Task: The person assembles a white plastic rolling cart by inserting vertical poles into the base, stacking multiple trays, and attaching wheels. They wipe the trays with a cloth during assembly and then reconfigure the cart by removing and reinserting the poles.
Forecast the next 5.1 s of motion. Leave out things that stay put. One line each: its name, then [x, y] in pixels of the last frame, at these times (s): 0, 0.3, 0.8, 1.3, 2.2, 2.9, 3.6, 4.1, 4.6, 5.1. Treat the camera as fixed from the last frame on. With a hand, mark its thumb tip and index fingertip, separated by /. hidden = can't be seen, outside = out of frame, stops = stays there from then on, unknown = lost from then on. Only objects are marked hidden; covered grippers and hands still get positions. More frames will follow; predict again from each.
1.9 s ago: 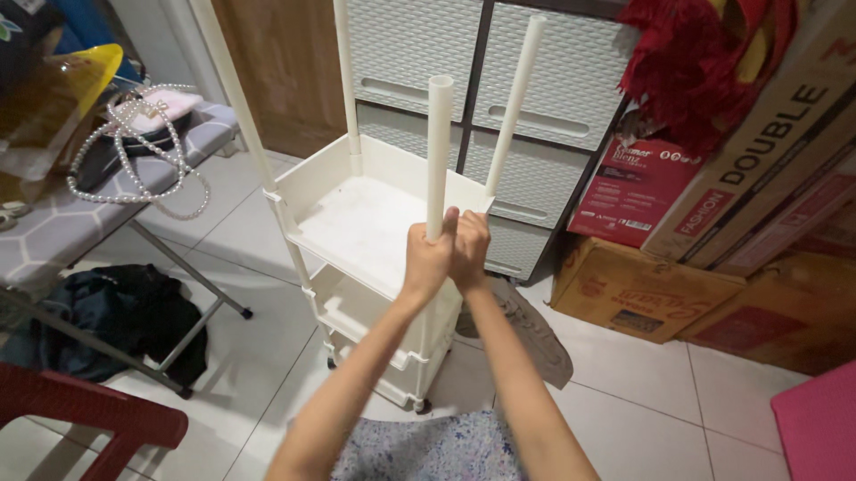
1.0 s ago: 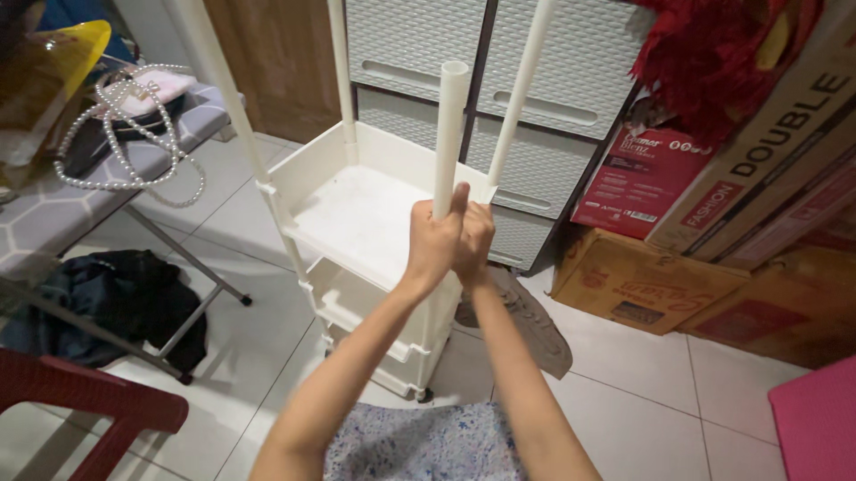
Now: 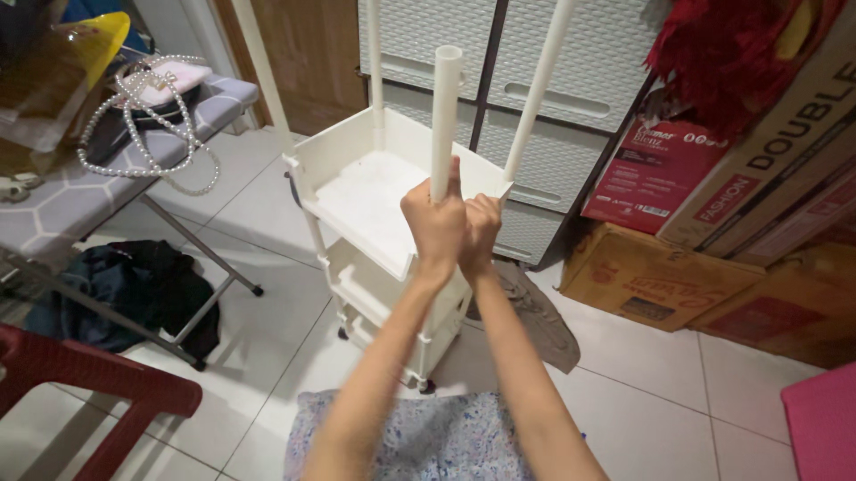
white plastic rolling cart: [385, 234] [385, 231] [385, 230] [393, 230] [403, 225] [401, 223] [412, 222] [420, 227] [479, 240] [597, 274]
left hand: [460, 163]/[461, 202] [474, 182]/[459, 213] [460, 189]/[459, 226] [455, 181]/[449, 212] [468, 160]/[457, 198] [454, 222]/[438, 229] [443, 234]/[432, 242] [455, 245]/[449, 248] [430, 276]/[426, 300] [575, 329]/[555, 341]
right hand: [450, 207]/[459, 221] [455, 205]/[457, 212] [456, 205]/[460, 221] [458, 207]/[464, 219] [459, 203]/[462, 220] [469, 218]/[473, 219] [479, 285]/[461, 274] [467, 295]/[466, 284] [573, 285]/[596, 265] [676, 345]/[715, 315]

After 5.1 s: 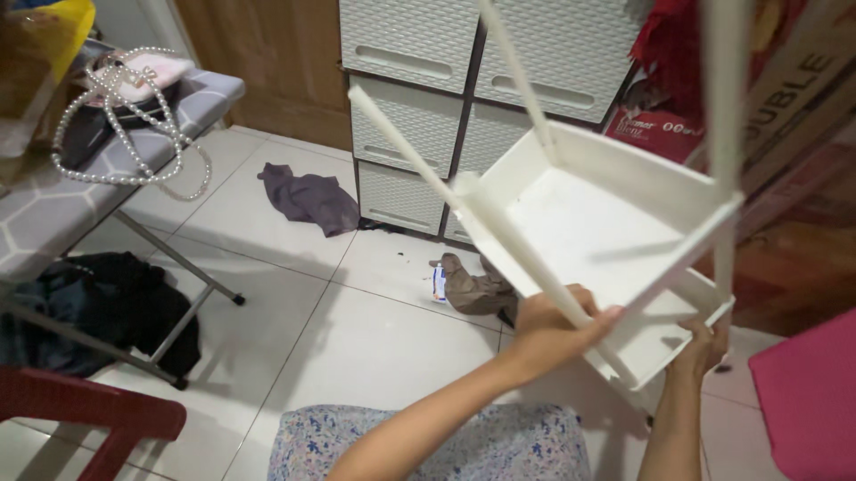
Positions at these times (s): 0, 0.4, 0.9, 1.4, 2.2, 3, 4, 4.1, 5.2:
white plastic rolling cart: [609, 261] [570, 303] [531, 255] [416, 186] [340, 137] outside outside outside outside
left hand: [605, 314]/[585, 329] [421, 300]/[418, 309] [379, 336]/[368, 347] [379, 334]/[397, 340] [253, 263]/[216, 258] outside outside outside outside
right hand: [683, 326]/[717, 294] [604, 299]/[669, 290] [478, 263]/[526, 222] [370, 263]/[351, 224] [323, 255]/[284, 231] outside outside outside outside

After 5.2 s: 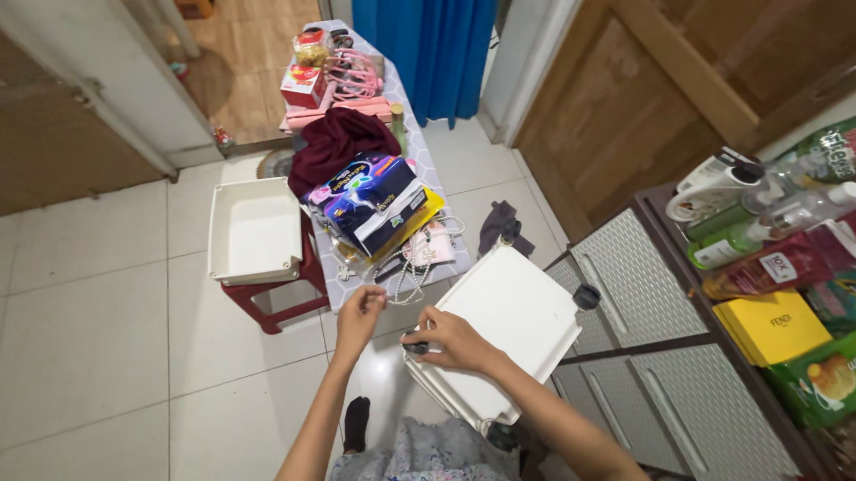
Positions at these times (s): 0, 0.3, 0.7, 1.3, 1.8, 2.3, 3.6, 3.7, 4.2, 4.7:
white plastic rolling cart: [495, 334] [492, 334] [486, 343] [473, 338] [465, 348] [467, 364] [468, 360] [471, 359] [472, 362] [471, 366]
left hand: [380, 299]/[382, 293] [399, 321]/[401, 319] [398, 327]/[402, 326] [399, 337]/[403, 327] [386, 338]/[390, 329] [470, 448]/[500, 397] [473, 440]/[470, 402] [476, 439]/[470, 402] [474, 444]/[467, 402] [473, 447]/[472, 397]
right hand: [420, 364]/[401, 342] [411, 354]/[408, 343] [443, 313]/[459, 294] [411, 332]/[418, 331] [570, 384]/[557, 388] [469, 440]/[494, 433] [469, 443]/[491, 428] [466, 437]/[489, 421] [461, 451]/[468, 419] [479, 457]/[471, 440]

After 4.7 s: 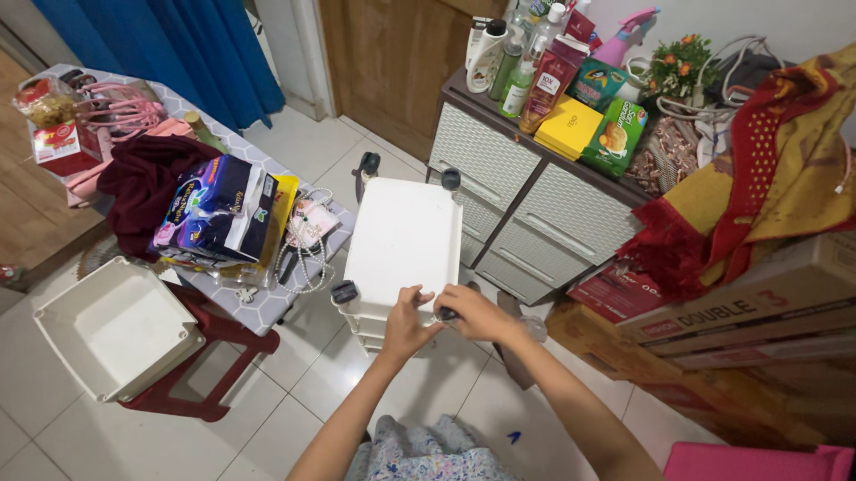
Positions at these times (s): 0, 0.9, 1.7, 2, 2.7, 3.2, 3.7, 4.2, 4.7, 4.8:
white plastic rolling cart: [404, 257] [455, 253] [398, 260] [471, 325] [505, 326] [482, 318] [410, 275] [438, 265] stops
left hand: [446, 323]/[422, 285] [489, 290]/[505, 268] [450, 262]/[443, 261] [415, 238]/[411, 253] [433, 313]/[429, 274] [446, 315]/[421, 303] [456, 307]/[452, 298] [455, 312]/[458, 254] [468, 321]/[469, 279] [466, 324]/[467, 287]
right hand: [452, 320]/[439, 311] [542, 300]/[537, 276] [414, 301]/[428, 275] [421, 311]/[445, 286] [439, 327]/[463, 297] [436, 337]/[455, 302] [437, 317]/[449, 291] [455, 299]/[488, 274] [482, 280]/[497, 292] [486, 278]/[495, 292]

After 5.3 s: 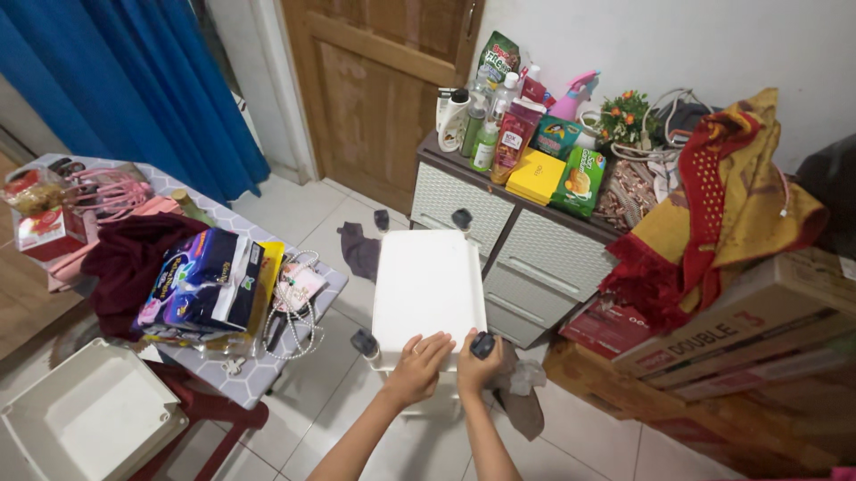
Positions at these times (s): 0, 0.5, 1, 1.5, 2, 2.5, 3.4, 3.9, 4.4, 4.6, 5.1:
white plastic rolling cart: [428, 301] [429, 292] [440, 282] [444, 288] [439, 295] [434, 295] [450, 289] [447, 286] [452, 280] [450, 283] [442, 299]
left hand: [434, 370]/[451, 343] [468, 301]/[450, 276] [484, 295]/[467, 270] [487, 303]/[470, 279] [486, 305]/[469, 280] [484, 305]/[468, 282] [495, 299]/[476, 274] [490, 296]/[469, 273] [451, 336]/[445, 297] [416, 325]/[412, 314] [402, 366]/[404, 359]
right hand: [474, 329]/[481, 341] [485, 310]/[496, 325] [500, 313]/[501, 321] [504, 322]/[514, 314] [499, 355]/[512, 351] [506, 348]/[512, 342] [514, 316]/[509, 325] [505, 313]/[505, 324] [507, 312]/[508, 312] [507, 309]/[509, 312] [496, 334]/[501, 341]

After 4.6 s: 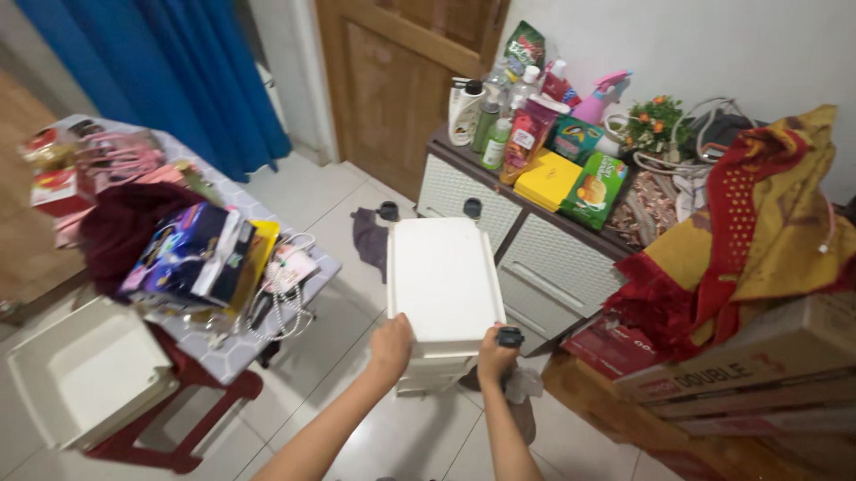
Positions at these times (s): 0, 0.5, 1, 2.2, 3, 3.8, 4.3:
white plastic rolling cart: [441, 291] [430, 308] [362, 376] outside outside outside outside
left hand: [401, 330]/[398, 318] [381, 369]/[383, 363] [291, 457]/[291, 449] outside outside outside outside
right hand: [497, 326]/[498, 329] [480, 350]/[485, 358] [396, 448]/[409, 459] outside outside outside outside

